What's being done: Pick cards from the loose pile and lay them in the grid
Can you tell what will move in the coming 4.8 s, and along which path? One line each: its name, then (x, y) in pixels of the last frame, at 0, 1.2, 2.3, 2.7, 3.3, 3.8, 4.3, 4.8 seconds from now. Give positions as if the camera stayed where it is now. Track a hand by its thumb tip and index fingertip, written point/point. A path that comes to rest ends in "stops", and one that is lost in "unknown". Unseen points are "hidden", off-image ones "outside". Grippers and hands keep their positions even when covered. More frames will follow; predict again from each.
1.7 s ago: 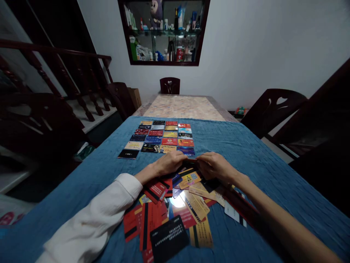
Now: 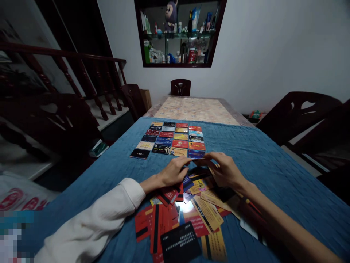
tan card with cartoon figure: (200, 161) (186, 161) (181, 154) (181, 150) (179, 150) stops
left hand: (187, 169)/(194, 164) (175, 163)/(182, 157) (174, 159)/(180, 147) (173, 155)/(179, 143) (172, 155)/(176, 148) (172, 156)/(174, 151) (172, 156)/(175, 153) (172, 155)/(174, 154)
right hand: (206, 160)/(202, 160) (196, 164)/(191, 159) (191, 159)/(185, 148) (188, 153)/(182, 146) (185, 152)/(182, 150) (184, 154)/(182, 154) stops

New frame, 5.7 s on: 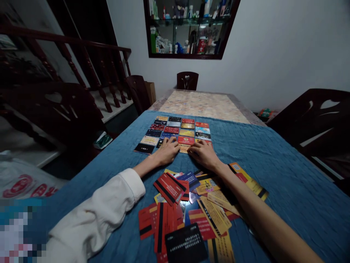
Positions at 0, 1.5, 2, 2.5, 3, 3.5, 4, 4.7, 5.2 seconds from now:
red card with magnetic stripe: (170, 188) (168, 188) (169, 190) (171, 183) (174, 180) (173, 179) (171, 177) (173, 171) (172, 155)
left hand: (176, 152)/(179, 152) (159, 193)/(168, 185) (162, 194)/(171, 186) (160, 182)/(172, 179) (160, 178)/(173, 172) (161, 177)/(174, 168) (163, 174)/(174, 165) (168, 173)/(175, 157) (167, 159)/(173, 145)
right hand: (188, 152)/(187, 152) (169, 206)/(166, 192) (176, 201)/(175, 202) (185, 188)/(180, 188) (188, 182)/(180, 175) (186, 183)/(177, 174) (184, 182)/(177, 168) (187, 174)/(183, 160) (184, 159)/(180, 147)

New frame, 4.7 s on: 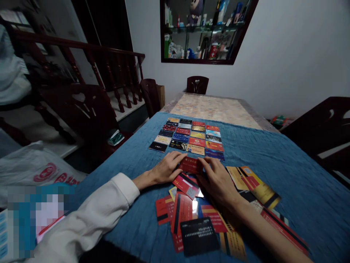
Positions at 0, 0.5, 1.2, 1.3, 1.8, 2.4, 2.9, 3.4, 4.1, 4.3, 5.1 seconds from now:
red card with magnetic stripe: (191, 165) (189, 151) (184, 130) (184, 129) (183, 130) (183, 130) (183, 130) (184, 130) stops
left hand: (181, 169)/(189, 155) (180, 157)/(186, 144) (178, 133)/(180, 129) (178, 132)/(180, 129) (178, 132)/(180, 130) (178, 133)/(180, 133) (178, 132)/(180, 133) (179, 132)/(180, 133) (186, 138)/(190, 137) (194, 145)/(198, 142) (235, 178)/(245, 175)
right hand: (200, 172)/(196, 158) (196, 158)/(193, 146) (191, 134)/(188, 132) (190, 133)/(188, 132) (189, 134)/(188, 133) (189, 134)/(188, 133) (188, 134)/(187, 133) (190, 133)/(188, 132) (202, 139)/(200, 137) (209, 144)/(207, 143) (256, 178)/(249, 173)

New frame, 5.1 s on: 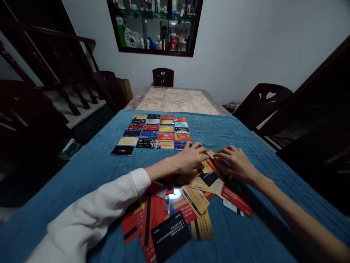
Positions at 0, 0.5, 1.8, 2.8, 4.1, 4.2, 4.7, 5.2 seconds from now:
gold card with magnetic stripe: (220, 164) (224, 172) (212, 159) (213, 158) (199, 148) (197, 147) (181, 134) (169, 124)
left hand: (201, 166)/(208, 160) (214, 175)/(217, 175) (200, 161)/(208, 160) (199, 159)/(208, 153) (188, 151)/(194, 141) (185, 150)/(191, 140) (172, 139)/(177, 129) (163, 127)/(165, 121)
right hand: (217, 160)/(212, 157) (231, 172)/(218, 165) (224, 163)/(215, 157) (219, 165)/(216, 154) (207, 155)/(203, 141) (204, 153)/(201, 139) (189, 138)/(184, 128) (177, 127)/(173, 121)

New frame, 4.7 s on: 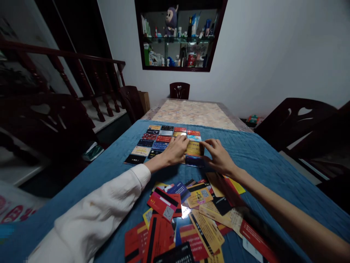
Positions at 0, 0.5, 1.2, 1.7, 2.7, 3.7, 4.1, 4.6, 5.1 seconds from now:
gold card with magnetic stripe: (195, 149) (182, 136) stops
left hand: (185, 152)/(190, 143) (176, 139)/(178, 133) (175, 136)/(177, 133) (174, 137)/(176, 135) (173, 137)/(176, 136) (187, 141)/(191, 138) (199, 158)/(205, 155) (214, 182)/(228, 178) (211, 188)/(228, 187)
right hand: (203, 154)/(198, 143) (190, 140)/(187, 133) (187, 136)/(185, 134) (187, 138)/(185, 136) (186, 137)/(185, 136) (203, 143)/(200, 143) (214, 155)/(211, 154) (232, 175)/(228, 172) (234, 191)/(235, 189)

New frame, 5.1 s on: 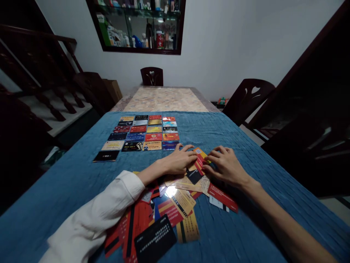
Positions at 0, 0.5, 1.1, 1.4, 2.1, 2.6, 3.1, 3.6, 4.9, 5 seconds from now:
red card with printed text: (200, 165) (200, 165) (201, 165) (202, 162) (202, 158) (201, 154) (199, 154) (198, 153) (183, 142) (179, 139)
left hand: (185, 167)/(199, 163) (186, 168)/(195, 164) (190, 165)/(197, 165) (191, 161)/(199, 161) (191, 157)/(198, 157) (189, 153)/(194, 152) (188, 152)/(192, 151) (187, 155)/(194, 147) (173, 145)/(177, 138) (170, 143)/(174, 136)
right hand: (203, 165)/(204, 162) (199, 176)/(203, 167) (207, 169)/(204, 169) (209, 163)/(206, 166) (210, 159)/(203, 156) (211, 159)/(203, 151) (207, 158)/(202, 149) (208, 158)/(202, 146) (193, 146)/(187, 135) (189, 143)/(182, 133)

